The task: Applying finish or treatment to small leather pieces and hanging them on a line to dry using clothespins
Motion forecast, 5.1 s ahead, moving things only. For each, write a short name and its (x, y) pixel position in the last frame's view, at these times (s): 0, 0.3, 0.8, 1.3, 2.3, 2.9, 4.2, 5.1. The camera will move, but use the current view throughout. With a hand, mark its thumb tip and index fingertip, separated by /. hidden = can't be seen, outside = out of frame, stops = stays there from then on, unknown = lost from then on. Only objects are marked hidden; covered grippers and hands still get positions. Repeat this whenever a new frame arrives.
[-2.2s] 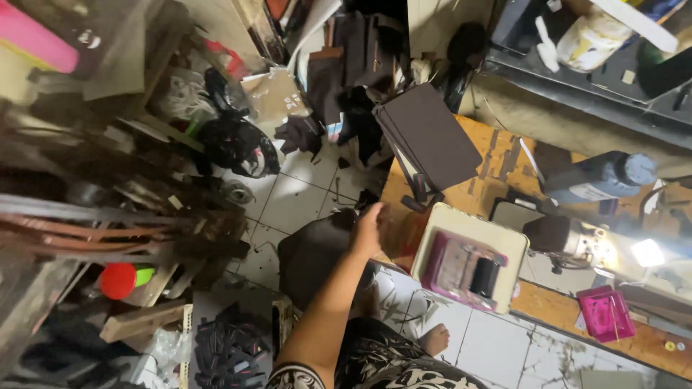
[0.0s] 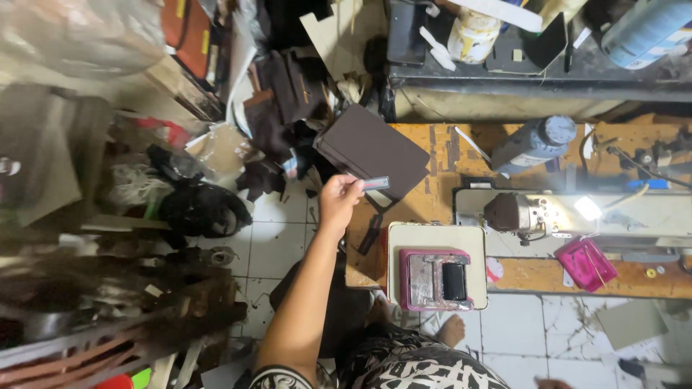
small dark leather tab with red logo: (373, 185) (391, 203) (533, 314) (572, 318) hidden hidden (470, 271) (456, 278)
left hand: (364, 184)/(358, 180) (369, 205)/(363, 201) (497, 315)/(492, 293) (534, 315)/(541, 299) (506, 277)/(510, 269) (473, 274)/(474, 268) (472, 277)/(475, 273) (446, 282)/(446, 280)
right hand: (548, 354)/(552, 375) (551, 278)/(549, 281) (547, 325)/(553, 314) (600, 322)/(585, 313) (473, 275)/(479, 270) (456, 273)/(461, 269) (460, 278)/(464, 272) (461, 280)/(463, 275)

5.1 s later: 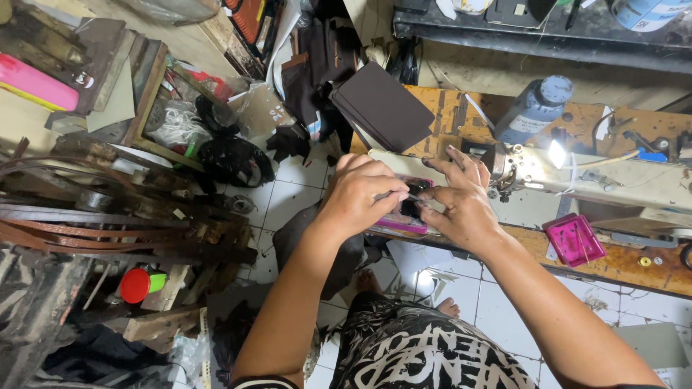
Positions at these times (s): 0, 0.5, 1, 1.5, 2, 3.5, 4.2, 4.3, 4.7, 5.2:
left hand: (400, 195)/(401, 194) (390, 198)/(391, 196) (398, 198)/(398, 198) (401, 199)/(399, 198) (407, 198)/(410, 193) (414, 211)/(417, 185) (406, 203)/(405, 191) (402, 204)/(401, 192) (398, 206)/(398, 196) (414, 208)/(412, 200)
right hand: (421, 205)/(423, 201) (420, 206)/(423, 202) (431, 208)/(435, 203) (435, 204)/(437, 199) (433, 205)/(435, 198) (416, 206)/(422, 199) (416, 207)/(420, 198) (415, 207)/(419, 199) (420, 210)/(422, 202) (435, 211)/(439, 204)

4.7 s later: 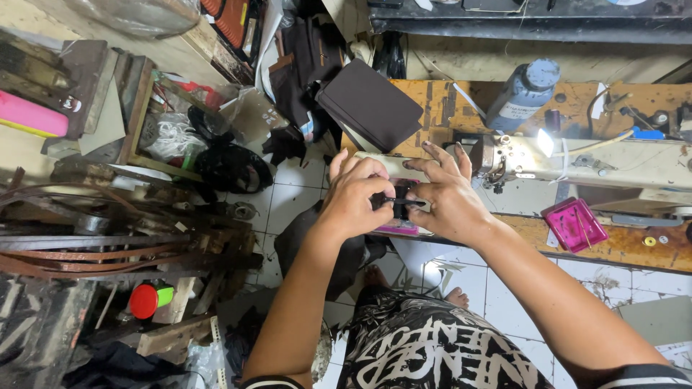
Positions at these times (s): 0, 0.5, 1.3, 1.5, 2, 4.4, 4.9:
small dark leather tab with red logo: (402, 201) (417, 202) (418, 201) (425, 201) (471, 208) outside hidden
left hand: (389, 208)/(388, 199) (405, 208)/(403, 200) (413, 206)/(409, 200) (415, 207)/(414, 202) (460, 233)/(463, 187) unknown
right hand: (412, 210)/(413, 202) (427, 211)/(431, 203) (424, 207)/(426, 199) (435, 209)/(435, 199) (472, 229)/(473, 218) outside unknown

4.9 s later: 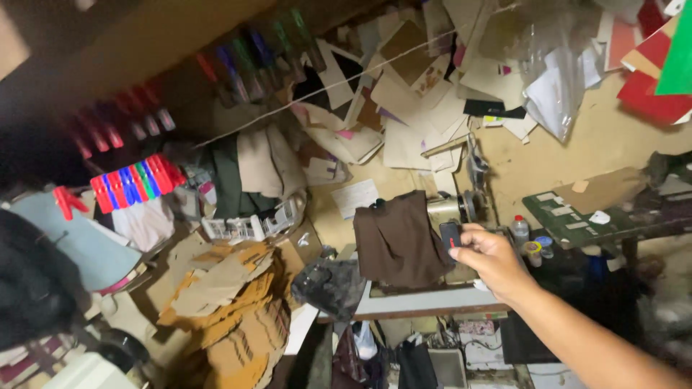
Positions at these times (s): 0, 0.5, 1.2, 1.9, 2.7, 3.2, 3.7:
small dark leather tab with red logo: (451, 239) (439, 135) (441, 66) (397, 60) (377, 34) stops
blue plastic clothespin: hidden outside outside (373, 2) stops
right hand: (451, 254)/(457, 253) (440, 145)/(444, 144) (442, 75)/(447, 78) (399, 72)/(403, 70) (381, 47)/(381, 45) (378, 41)/(379, 38) (377, 43)/(378, 40)

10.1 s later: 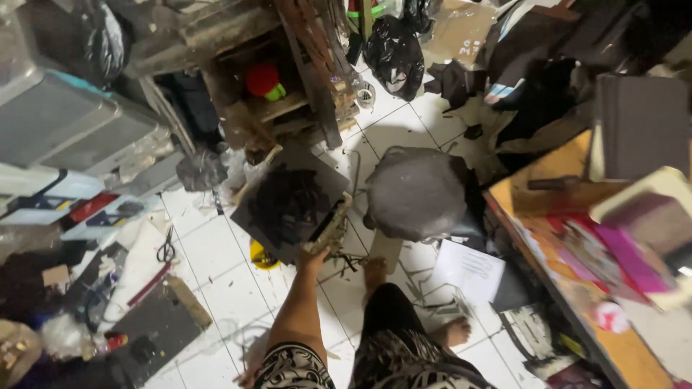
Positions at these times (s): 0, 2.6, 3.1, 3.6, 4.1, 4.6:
bunch of small dark leather tabs: hidden hidden (369, 138) (643, 143) (658, 189) (676, 187)

